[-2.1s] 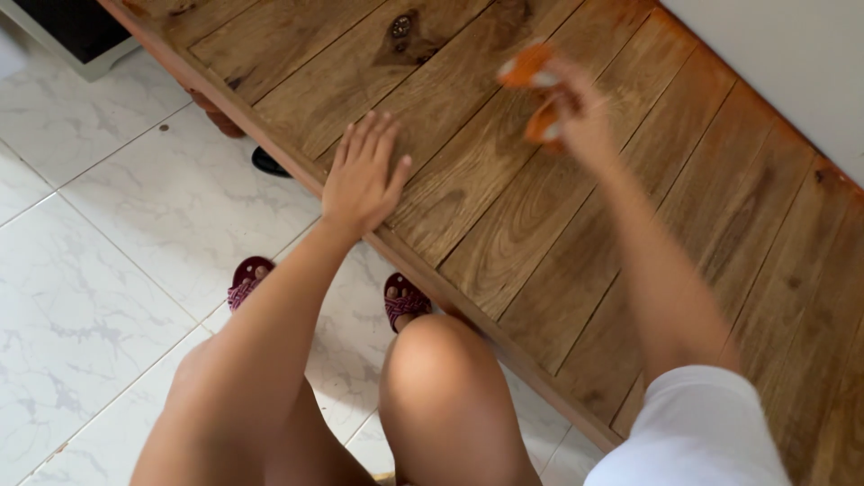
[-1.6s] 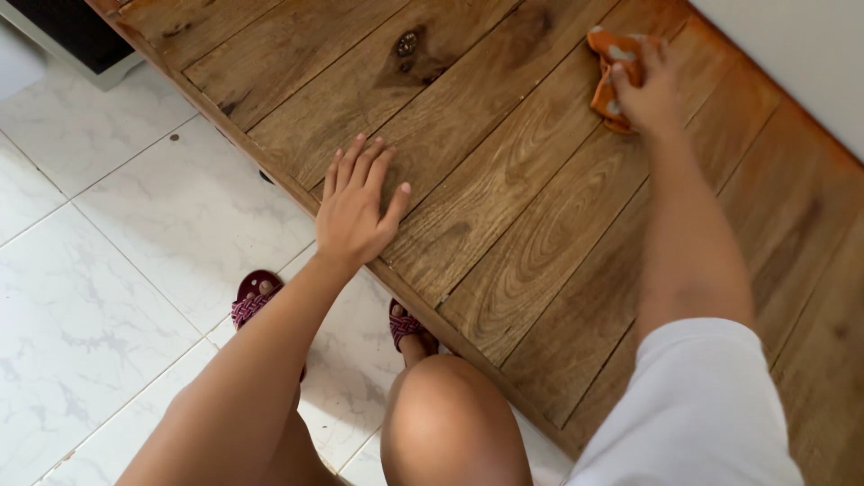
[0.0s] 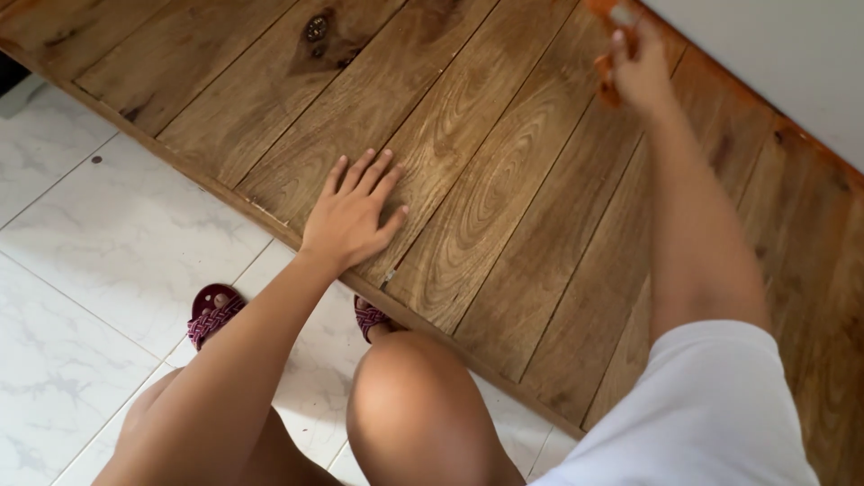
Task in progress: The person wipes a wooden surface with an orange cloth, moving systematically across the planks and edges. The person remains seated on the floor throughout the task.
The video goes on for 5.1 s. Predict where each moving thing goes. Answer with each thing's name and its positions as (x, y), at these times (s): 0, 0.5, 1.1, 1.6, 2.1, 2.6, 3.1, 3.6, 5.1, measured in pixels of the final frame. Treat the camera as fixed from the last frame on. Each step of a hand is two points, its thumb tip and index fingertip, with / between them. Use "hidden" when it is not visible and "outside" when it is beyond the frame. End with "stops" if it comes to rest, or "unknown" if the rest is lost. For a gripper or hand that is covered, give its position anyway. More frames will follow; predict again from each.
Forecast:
orange cloth with white spots: (614, 47) (588, 68) (510, 136) (440, 280) (653, 71) (616, 94) (568, 151) (486, 263) (621, 205)
left hand: (404, 209)/(398, 162) (407, 209)/(401, 164) (401, 209)/(395, 161) (406, 203)/(403, 164) (430, 217)/(425, 173) (436, 212)/(430, 169) (439, 214)/(435, 169) (442, 233)/(441, 188) (553, 256)/(558, 210)
right hand: (612, 36)/(619, 18) (571, 65)/(583, 43) (490, 144)/(493, 112) (442, 278)/(421, 247) (661, 62)/(666, 35) (610, 93)/(622, 70) (550, 157)/(557, 126) (467, 278)/(469, 238) (604, 208)/(616, 184)

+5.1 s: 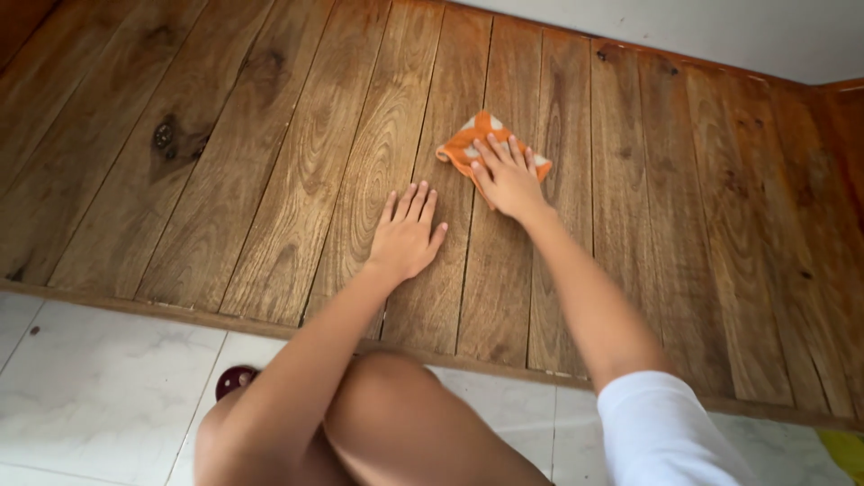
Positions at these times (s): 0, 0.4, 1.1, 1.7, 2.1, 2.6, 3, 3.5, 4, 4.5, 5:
orange cloth with white spots: (489, 155) (471, 87) (475, 27) (467, 109) (461, 92) (452, 51) (454, 21) (445, 45) (481, 136) (497, 72) (508, 25)
left hand: (445, 222)/(432, 184) (452, 151)/(433, 121) (449, 141)/(429, 115) (451, 148)/(430, 119) (450, 146)/(428, 115) (450, 144)/(429, 117) (451, 139)/(431, 112) (446, 136)/(428, 110) (450, 138)/(439, 107) (454, 146)/(438, 113) (453, 144)/(437, 114)
right hand: (474, 164)/(478, 141) (459, 91)/(463, 74) (463, 24)/(469, 10) (450, 121)/(458, 97) (447, 104)/(452, 82) (435, 55)/(439, 39) (435, 24)/(442, 7) (426, 55)/(431, 39) (464, 155)/(473, 128) (478, 74)/(490, 54) (488, 23)/(503, 5)

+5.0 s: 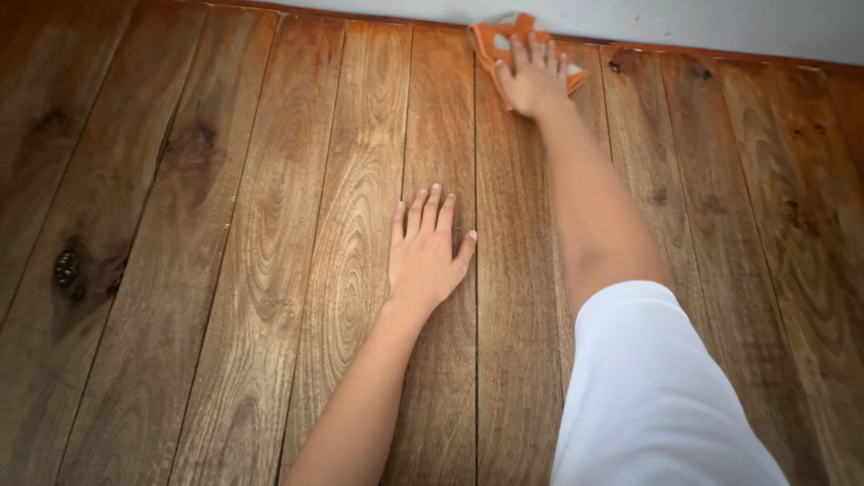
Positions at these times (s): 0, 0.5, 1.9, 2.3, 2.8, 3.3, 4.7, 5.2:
orange cloth with white spots: (524, 58) (532, 77) (542, 116) (538, 66) (551, 124) (613, 304) (589, 85) (591, 139)
left hand: (471, 234)/(446, 192) (473, 235)/(449, 195) (472, 233)/(448, 193) (471, 230)/(447, 190) (464, 229)/(443, 193) (543, 266)/(528, 222) (549, 252)/(527, 206) (546, 254)/(527, 209)
right hand: (500, 60)/(515, 33) (510, 79)/(526, 54) (517, 115)/(537, 85) (519, 61)/(535, 36) (528, 126)/(543, 97) (579, 312)/(610, 269) (562, 81)/(590, 60) (563, 142)/(589, 115)

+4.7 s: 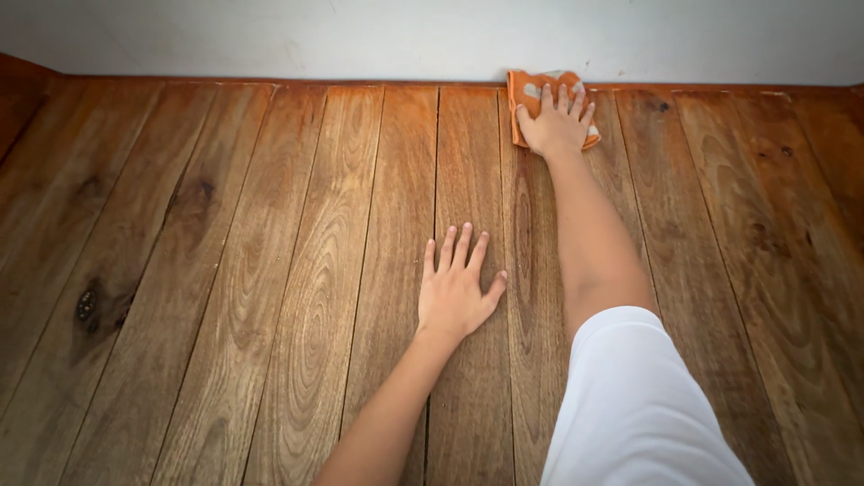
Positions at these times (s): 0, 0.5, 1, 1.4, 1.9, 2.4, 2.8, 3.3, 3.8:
orange cloth with white spots: (549, 108) (550, 161) (560, 332) (545, 300) (521, 216) (516, 164) (514, 124) (513, 136) (512, 243)
left hand: (502, 274)/(481, 230) (499, 276)/(482, 233) (492, 274)/(479, 236) (494, 271)/(480, 234) (499, 275)/(475, 234) (503, 276)/(477, 233) (503, 271)/(478, 233) (496, 273)/(475, 238) (471, 302)/(456, 263)
right hand: (521, 108)/(550, 85) (520, 166)/(548, 137) (531, 349)/(561, 301) (509, 305)/(525, 262) (489, 220)/(505, 185) (484, 164)/(502, 132) (483, 123)/(502, 95) (486, 139)/(503, 111) (480, 255)/(500, 214)

